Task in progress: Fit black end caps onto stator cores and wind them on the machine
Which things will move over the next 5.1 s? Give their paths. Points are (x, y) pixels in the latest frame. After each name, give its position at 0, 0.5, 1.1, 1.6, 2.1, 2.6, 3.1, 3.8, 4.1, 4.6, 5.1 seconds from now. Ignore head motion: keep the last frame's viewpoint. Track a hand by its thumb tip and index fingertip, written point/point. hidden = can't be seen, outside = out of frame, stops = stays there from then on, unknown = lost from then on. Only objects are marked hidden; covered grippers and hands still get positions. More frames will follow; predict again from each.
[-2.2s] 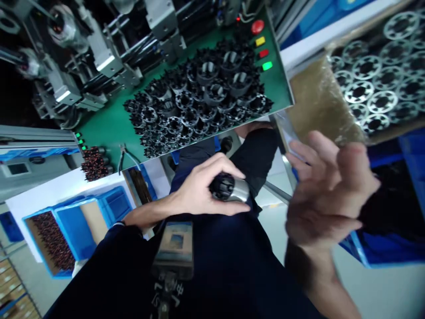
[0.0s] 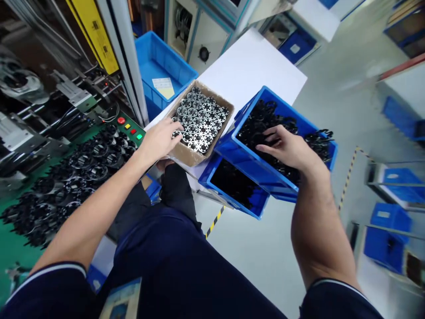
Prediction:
pair of steel stator cores: hidden (176, 129) (172, 182) (160, 215) (157, 217) (162, 224) (154, 218) (156, 222) (155, 223) (162, 223) (152, 215)
black plastic end cap: hidden hidden (289, 142) (275, 141) (274, 141) (208, 213) (160, 219) (163, 218) (163, 220) (164, 210) (151, 205)
black plastic end cap: hidden hidden hidden hidden hidden (220, 222) (170, 241) (179, 241) (176, 240) (172, 222) (174, 222)
left hand: (178, 137)/(181, 132) (175, 130)/(180, 128) (177, 169)/(174, 177) (168, 209)/(170, 211) (162, 210)/(162, 202) (153, 206)/(171, 200) (144, 202)/(157, 198) (150, 214)/(165, 198) (157, 221)/(169, 205) (155, 202)/(170, 202) (145, 194)/(155, 197)
right hand: (254, 144)/(262, 139) (267, 150)/(268, 146) (273, 145)/(278, 140) (270, 144)/(271, 137) (271, 147)/(265, 141) (206, 207)/(201, 196) (164, 236)/(151, 209) (163, 236)/(162, 211) (162, 241)/(160, 218) (160, 225)/(159, 204) (178, 231)/(166, 218)

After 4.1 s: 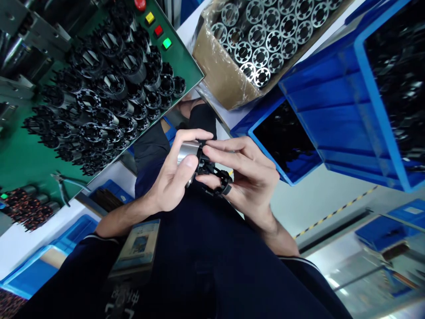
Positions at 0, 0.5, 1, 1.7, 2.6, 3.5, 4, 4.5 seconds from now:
pair of steel stator cores: (189, 158) (189, 163) (179, 152) (186, 149) (187, 151) (193, 166) (185, 156) (182, 159)
black plastic end cap: (203, 155) (194, 148) (178, 139) (189, 133) (192, 137) hidden hidden hidden
black plastic end cap: (220, 183) (206, 163) (209, 163) (197, 163) (198, 166) hidden hidden hidden
left hand: (195, 154)/(208, 139) (185, 135)/(199, 142) (172, 122)/(183, 130) (169, 112)/(192, 124) (153, 114)/(194, 129) (196, 128)/(202, 150) (182, 136)/(193, 143) (189, 139)/(188, 145)
right hand: (194, 181)/(203, 150) (190, 163)/(191, 138) (211, 174)/(201, 156) (192, 179)/(196, 157) (195, 183)/(198, 159) (194, 175)/(195, 160) (267, 153)/(271, 148) (282, 142)/(278, 147)

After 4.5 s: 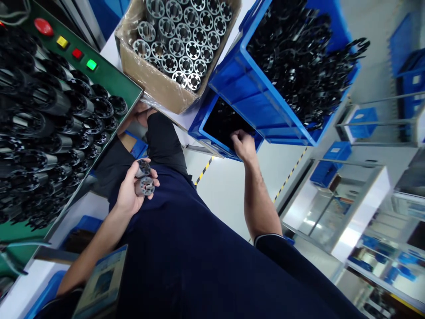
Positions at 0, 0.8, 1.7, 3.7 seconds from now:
pair of steel stator cores: (143, 178) hidden (155, 191) (84, 220)
black plastic end cap: hidden (158, 173) (166, 181) hidden
black plastic end cap: hidden (177, 170) (184, 176) hidden
right hand: (230, 133)/(230, 137) (163, 176)/(157, 171) (167, 178)/(163, 169) (142, 196)/(133, 157)

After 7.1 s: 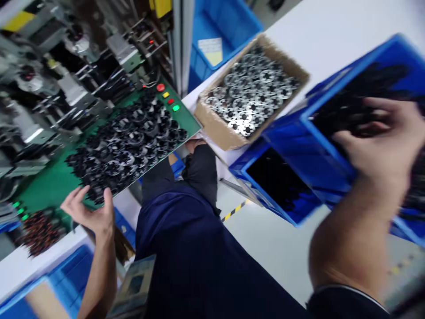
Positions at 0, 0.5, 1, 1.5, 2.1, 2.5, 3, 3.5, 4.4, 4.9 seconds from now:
pair of steel stator cores: hidden (237, 102) (248, 98) (229, 130) (192, 191) (188, 184) (191, 183) (186, 184) (188, 182) (188, 196)
black plastic end cap: hidden hidden (413, 115) (209, 181) (202, 187) (198, 179) (191, 173) (187, 172) (176, 171) hidden
black plastic end cap: hidden hidden hidden (242, 216) (218, 219) (217, 215) (214, 205) (197, 197) hidden hidden
left hand: (111, 188)/(93, 184) (231, 109)/(240, 103) (239, 112)/(247, 99) unknown
right hand: (314, 121)/(340, 100) (363, 126)/(383, 90) (398, 118)/(423, 81) (189, 211)/(195, 175) (199, 205)/(197, 186) (199, 201)/(195, 178) (203, 199)/(210, 199) (196, 212)/(202, 189) (191, 203)/(192, 184) (252, 181)/(244, 175)

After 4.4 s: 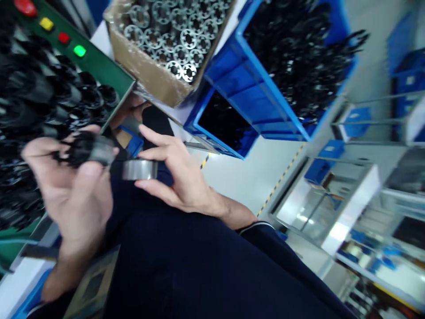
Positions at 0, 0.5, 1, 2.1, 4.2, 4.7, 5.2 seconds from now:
pair of steel stator cores: (116, 159) (143, 174) hidden hidden (115, 171) (120, 171) (117, 173)
black plastic end cap: hidden hidden hidden (139, 167) (115, 156) (122, 155) (116, 157)
black plastic end cap: hidden hidden hidden (163, 171) (138, 181) (137, 182) (134, 185)
left hand: (99, 157)/(73, 138) (132, 154)/(148, 159) unknown
right hand: (137, 182)/(127, 160) (201, 134)/(193, 130) (222, 136)/(217, 127) (141, 190)/(139, 175) (137, 201)/(133, 175) (134, 203)/(133, 175) (136, 204)/(126, 179)

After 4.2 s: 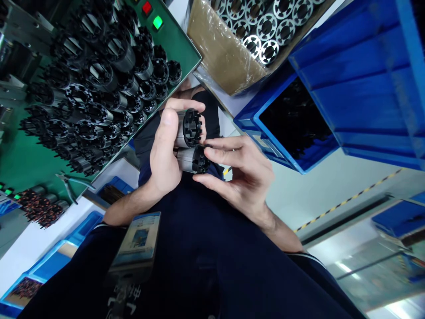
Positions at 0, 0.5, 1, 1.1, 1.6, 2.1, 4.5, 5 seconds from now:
pair of steel stator cores: (187, 144) (186, 145) (184, 147) (184, 149) (178, 157) (178, 158) (52, 119) (28, 126)
black plastic end cap: (193, 128) (193, 129) (187, 130) (183, 134) (174, 149) (178, 150) hidden hidden
black plastic end cap: (201, 160) (199, 162) (196, 163) (200, 165) (198, 177) (195, 174) hidden hidden
left hand: (171, 98)/(202, 113) (169, 101)/(199, 117) (162, 106)/(195, 115) (149, 108)/(188, 114) (93, 123)/(175, 126) (139, 128)/(175, 135) (68, 121)/(50, 109) (29, 121)/(30, 105)
right hand: (191, 181)/(202, 152) (189, 182)/(201, 152) (190, 183)/(196, 155) (190, 190)/(205, 145) (199, 186)/(198, 161) (199, 173)/(192, 167) unknown

